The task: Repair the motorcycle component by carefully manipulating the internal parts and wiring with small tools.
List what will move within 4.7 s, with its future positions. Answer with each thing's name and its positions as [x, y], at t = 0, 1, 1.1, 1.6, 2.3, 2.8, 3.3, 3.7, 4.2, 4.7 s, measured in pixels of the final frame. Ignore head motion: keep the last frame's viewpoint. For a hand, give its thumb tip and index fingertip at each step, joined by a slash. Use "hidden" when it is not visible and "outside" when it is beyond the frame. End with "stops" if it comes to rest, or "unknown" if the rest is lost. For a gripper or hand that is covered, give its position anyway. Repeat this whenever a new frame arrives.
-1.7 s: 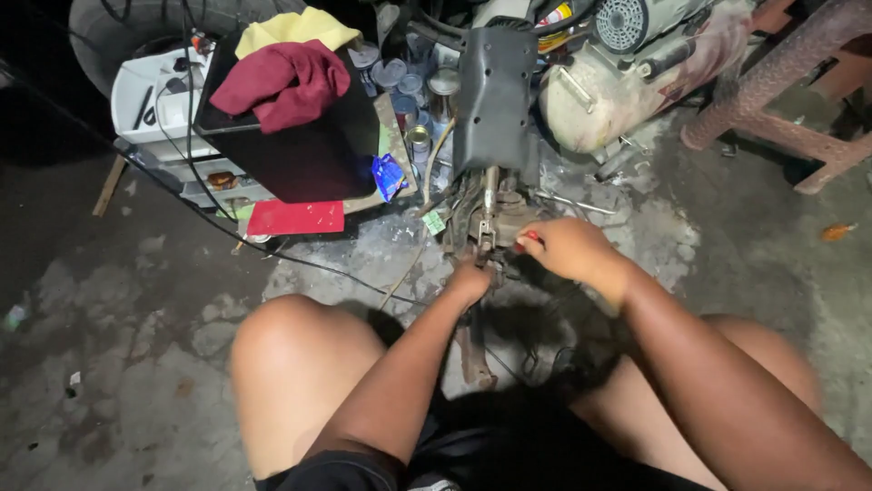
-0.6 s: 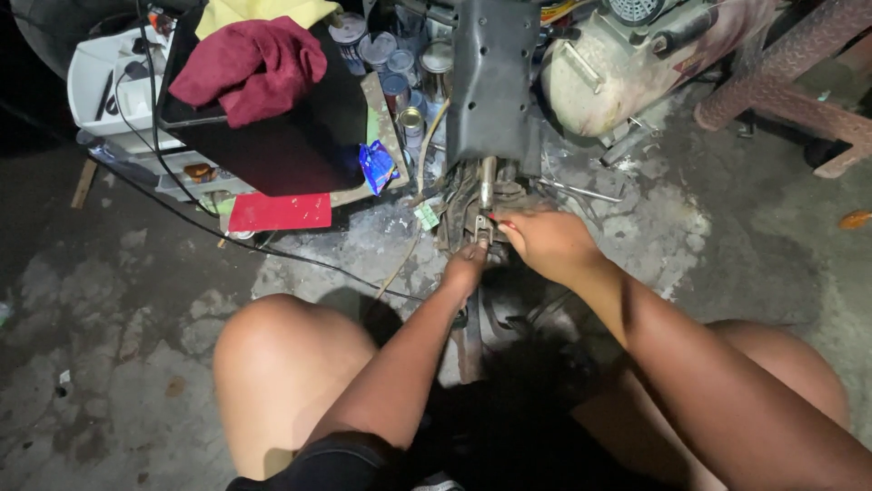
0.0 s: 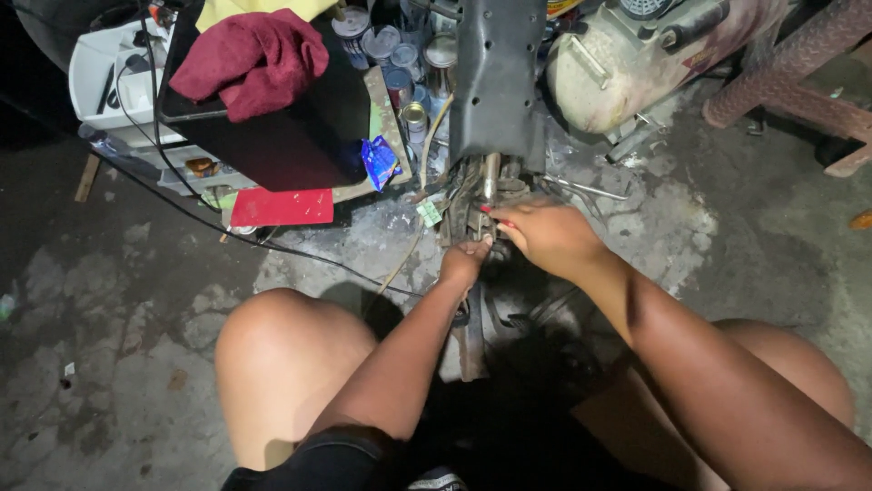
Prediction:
small red-handled wire brush: [496, 214] [498, 215] [496, 217] [503, 215] [495, 213] [500, 212] [518, 209] [526, 213] stops
left hand: [493, 239]/[486, 246] [485, 243]/[477, 258] [497, 240]/[476, 257] [493, 244]/[490, 255] [495, 245]/[486, 256] [483, 231]/[494, 249] [483, 224]/[503, 242] [478, 213]/[500, 234] [489, 220]/[499, 237] [494, 221]/[499, 238]
right hand: [498, 226]/[496, 220] [503, 222]/[515, 225] [494, 225]/[498, 220] [505, 219]/[516, 219] [497, 222]/[503, 219] [504, 212]/[510, 215] [519, 214]/[522, 217] [523, 220]/[527, 219] [519, 215]/[530, 215] [525, 212]/[526, 210]

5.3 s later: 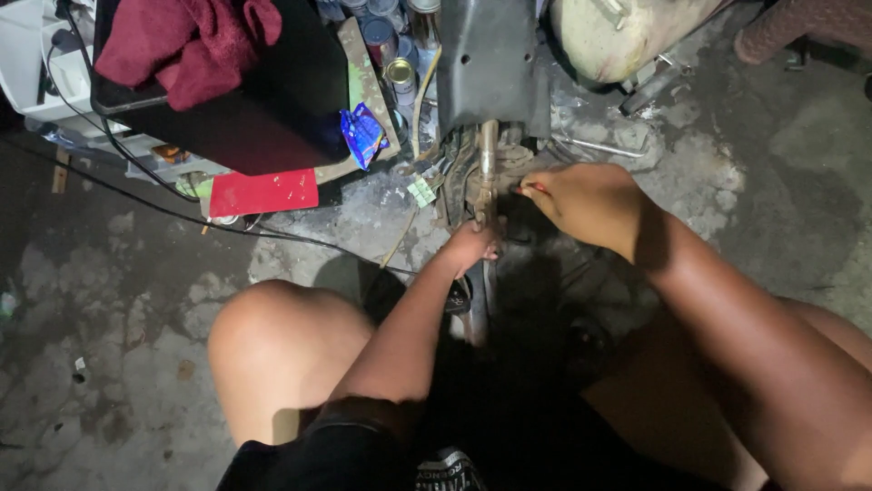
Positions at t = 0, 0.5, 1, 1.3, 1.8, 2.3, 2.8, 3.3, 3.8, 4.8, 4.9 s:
small red-handled wire brush: [530, 185] [511, 175] [505, 186] [497, 189] [490, 191] [489, 199] [488, 204] [495, 217] [504, 203] [515, 213] [510, 225]
metal steering shaft with universal joint: [486, 198] [484, 196] [486, 199] [485, 201] [485, 206] [484, 211] [483, 217] [482, 217] [483, 213] [486, 209] [485, 206]
left hand: [499, 226]/[500, 235] [509, 215]/[498, 229] [505, 223]/[490, 223] [506, 222]/[489, 218] [503, 231]/[488, 222] [485, 251]/[480, 241] [490, 241]/[469, 237] [486, 242]/[467, 237] [493, 238]/[464, 220] [480, 240]/[472, 244] [477, 236]/[471, 241]
right hand: [529, 191]/[529, 191] [512, 182]/[514, 176] [504, 194]/[512, 190] [498, 199]/[507, 195] [486, 198]/[506, 197] [489, 204]/[498, 207] [487, 212]/[491, 205] [493, 207]/[504, 213] [505, 201]/[506, 196] [502, 215]/[508, 223] [507, 216]/[515, 229]

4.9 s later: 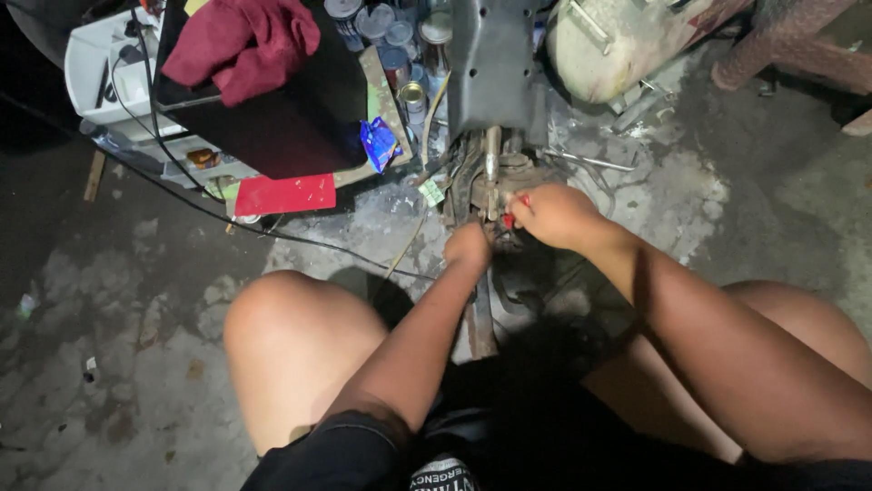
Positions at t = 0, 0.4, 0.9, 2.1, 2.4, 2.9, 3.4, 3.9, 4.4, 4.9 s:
small red-handled wire brush: [515, 211] [509, 204] [517, 194] [542, 217] [519, 198] [505, 202] [512, 211] [510, 208] [505, 204] [511, 222]
left hand: [483, 236]/[477, 242] [494, 234]/[478, 238] [498, 237]/[481, 231] [503, 223]/[484, 220] [501, 227]/[485, 222] [496, 237]/[479, 229] [499, 237]/[479, 232] [501, 236]/[482, 232] [499, 240]/[482, 236] [499, 229]/[483, 235]
right hand: [512, 201]/[520, 217] [504, 195]/[507, 211] [504, 191]/[510, 196] [536, 222]/[536, 225] [507, 199]/[502, 193] [507, 209]/[509, 204] [514, 213]/[511, 209] [506, 212]/[496, 204] [503, 211]/[493, 200] [514, 226]/[518, 222]

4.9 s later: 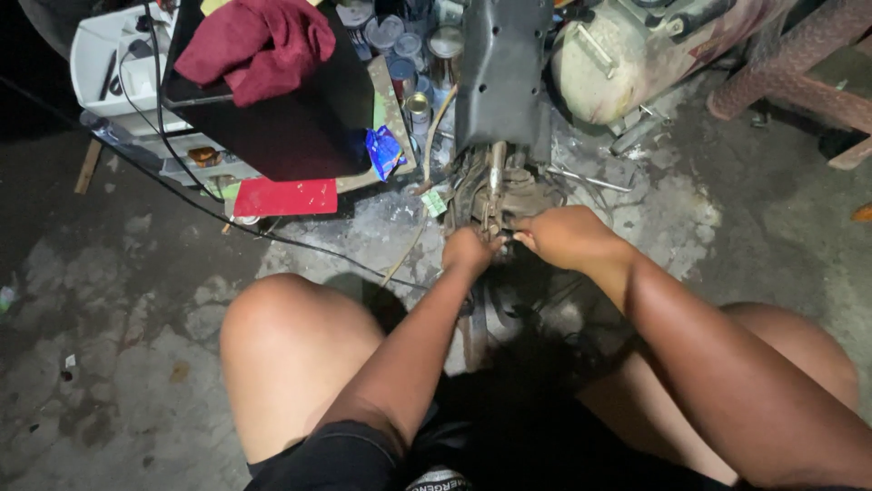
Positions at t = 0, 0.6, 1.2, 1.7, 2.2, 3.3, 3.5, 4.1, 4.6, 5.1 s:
small red-handled wire brush: [515, 233] [530, 226] [503, 215] [509, 213] [509, 228] [528, 218] [530, 215] [524, 234] [520, 221] [532, 224]
left hand: [500, 240]/[484, 245] [495, 239]/[488, 239] [501, 243]/[488, 237] [501, 231]/[495, 237] [496, 232]/[491, 240] [503, 245]/[476, 249] [489, 243]/[473, 242] [495, 236]/[477, 228] [495, 237]/[474, 230] [491, 251]/[477, 254]
right hand: [518, 237]/[521, 234] [529, 223]/[539, 229] [507, 225]/[503, 220] [508, 217]/[499, 211] [507, 235]/[500, 229] [522, 220]/[517, 213] [526, 221]/[521, 211] [520, 236]/[514, 230] [515, 228]/[510, 220] [531, 224]/[538, 226]

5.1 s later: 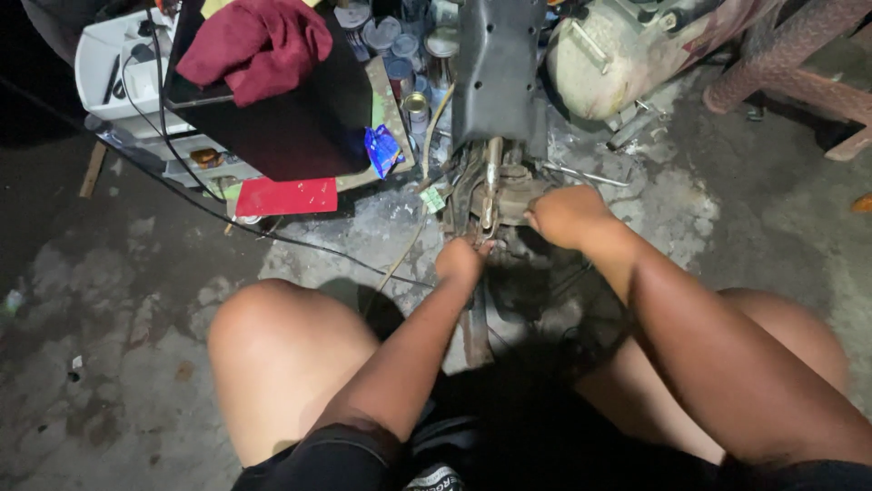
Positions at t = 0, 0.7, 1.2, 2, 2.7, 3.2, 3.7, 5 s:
small red-handled wire brush: [530, 215] [529, 226] [507, 239] [507, 220] [503, 241] [509, 219] [548, 236] [563, 238]
metal steering shaft with universal joint: [489, 218] [490, 220] [491, 225] [491, 242] [487, 246] [495, 248] [495, 248] [480, 223]
left hand: [490, 243]/[477, 247] [490, 244]/[477, 253] [487, 249]/[477, 257] [497, 269]/[478, 258] [494, 280]/[475, 254] [490, 315]/[479, 310] [489, 361]/[485, 319] [492, 241]/[456, 222]
right hand: [528, 214]/[536, 217] [529, 228]/[537, 230] [504, 224]/[501, 238] [507, 223]/[503, 223] [498, 238]/[500, 242] [506, 219]/[508, 222] [539, 238]/[526, 236] [546, 241]/[567, 251]

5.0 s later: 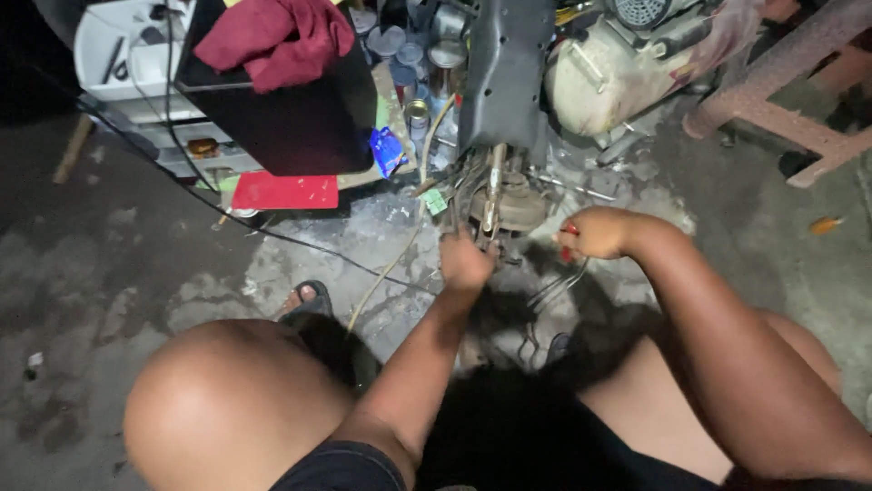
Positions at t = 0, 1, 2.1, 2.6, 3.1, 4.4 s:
small red-handled wire brush: [568, 241] [520, 205] [517, 215] [511, 214] [509, 213] [505, 222]
left hand: [494, 244]/[460, 224] [499, 233]/[484, 228] [496, 242]/[477, 244] [490, 240]/[496, 251] stops
right hand: [553, 243]/[570, 254] [513, 208]/[506, 206] [508, 215]/[509, 216] [504, 219]/[501, 211] [512, 218]/[518, 218] [504, 226]/[503, 224]

